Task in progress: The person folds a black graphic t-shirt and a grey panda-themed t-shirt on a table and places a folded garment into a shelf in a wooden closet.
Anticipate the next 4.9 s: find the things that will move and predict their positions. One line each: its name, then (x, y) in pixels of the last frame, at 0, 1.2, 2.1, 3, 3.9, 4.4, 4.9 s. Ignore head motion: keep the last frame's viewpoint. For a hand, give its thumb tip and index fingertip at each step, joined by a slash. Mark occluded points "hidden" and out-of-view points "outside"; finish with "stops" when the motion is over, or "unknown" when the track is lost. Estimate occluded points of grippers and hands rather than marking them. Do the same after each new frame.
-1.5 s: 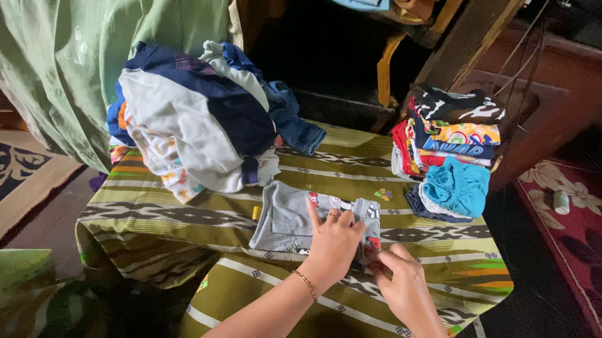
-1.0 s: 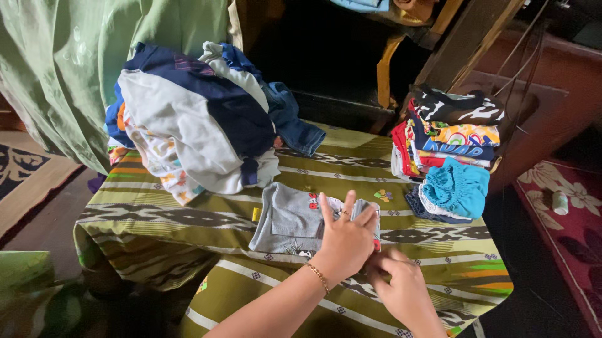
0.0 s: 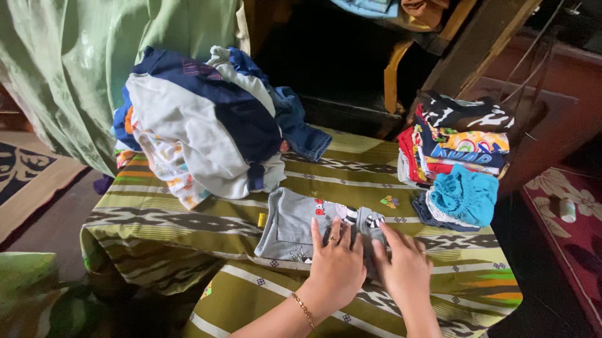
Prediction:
left hand: (361, 266)/(354, 235) (344, 248)/(343, 235) (337, 251)/(337, 227) (350, 243)/(340, 212) (352, 243)/(338, 211) (351, 247)/(343, 212) (344, 261)/(334, 226)
right hand: (375, 241)/(382, 222) (366, 239)/(369, 215) (344, 226)/(344, 199) (360, 204)/(356, 201) (351, 202)/(356, 200) (343, 218)/(345, 196) (338, 226)/(340, 203)

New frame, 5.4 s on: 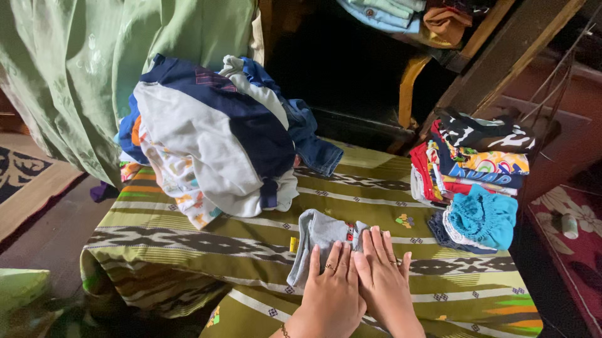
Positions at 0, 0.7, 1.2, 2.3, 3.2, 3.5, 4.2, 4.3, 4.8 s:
grey panda-themed t-shirt: (339, 253) (342, 253) (352, 249) (348, 249) stops
left hand: (358, 293)/(350, 253) (360, 298)/(351, 255) (349, 277)/(350, 242) (329, 260)/(341, 240) (352, 260)/(346, 219) (342, 251)/(344, 215) (340, 250)/(338, 218) (341, 251)/(338, 218) (339, 260)/(334, 224)
right hand: (359, 259)/(369, 233) (376, 275)/(394, 237) (375, 266)/(397, 227) (364, 298)/(364, 269) (370, 282)/(369, 268) (361, 243)/(363, 218) (356, 255)/(356, 221) (355, 252)/(356, 222) (354, 251)/(358, 223)

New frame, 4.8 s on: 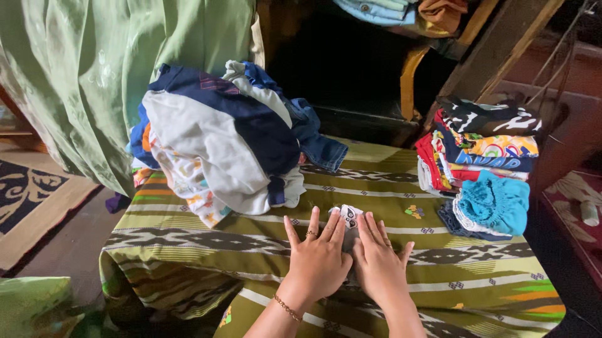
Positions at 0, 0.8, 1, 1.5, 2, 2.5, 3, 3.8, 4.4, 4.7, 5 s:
grey panda-themed t-shirt: (350, 243) (347, 242) (347, 244) (347, 247) (348, 246) (355, 243) (361, 239) (351, 236) (349, 238) stops
left hand: (344, 253)/(338, 218) (340, 256)/(342, 216) (339, 255)/(341, 216) (341, 252)/(340, 218) (342, 251)/(339, 219) (343, 258)/(337, 218) (344, 259)/(346, 213) (340, 241)/(336, 209) (341, 239)/(332, 209) (340, 241)/(333, 208) (341, 242)/(328, 210)
right hand: (359, 243)/(362, 216) (337, 228)/(346, 206) (337, 229)/(345, 207) (340, 228)/(346, 208) (345, 236)/(358, 214) (368, 244)/(377, 223) (367, 249)/(396, 206) (367, 258)/(373, 215) (350, 259)/(354, 227) (356, 248)/(357, 228) (356, 251)/(362, 220)

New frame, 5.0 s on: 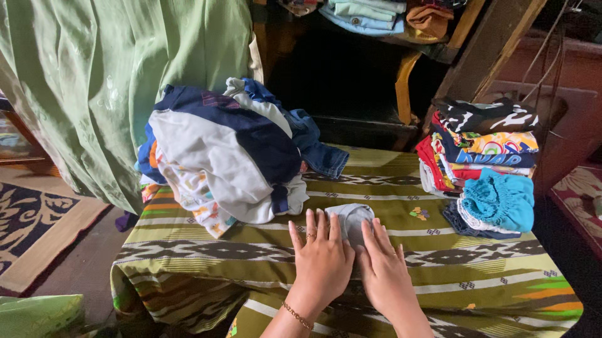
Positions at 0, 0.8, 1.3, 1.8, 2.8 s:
left hand: (345, 245)/(331, 214) (343, 238)/(332, 211) (344, 232)/(336, 203) (342, 227)/(338, 204) (344, 235)/(336, 209)
right hand: (361, 253)/(365, 222) (353, 240)/(361, 214) (361, 227)/(369, 205) (354, 227)/(363, 203) (353, 235)/(363, 209)

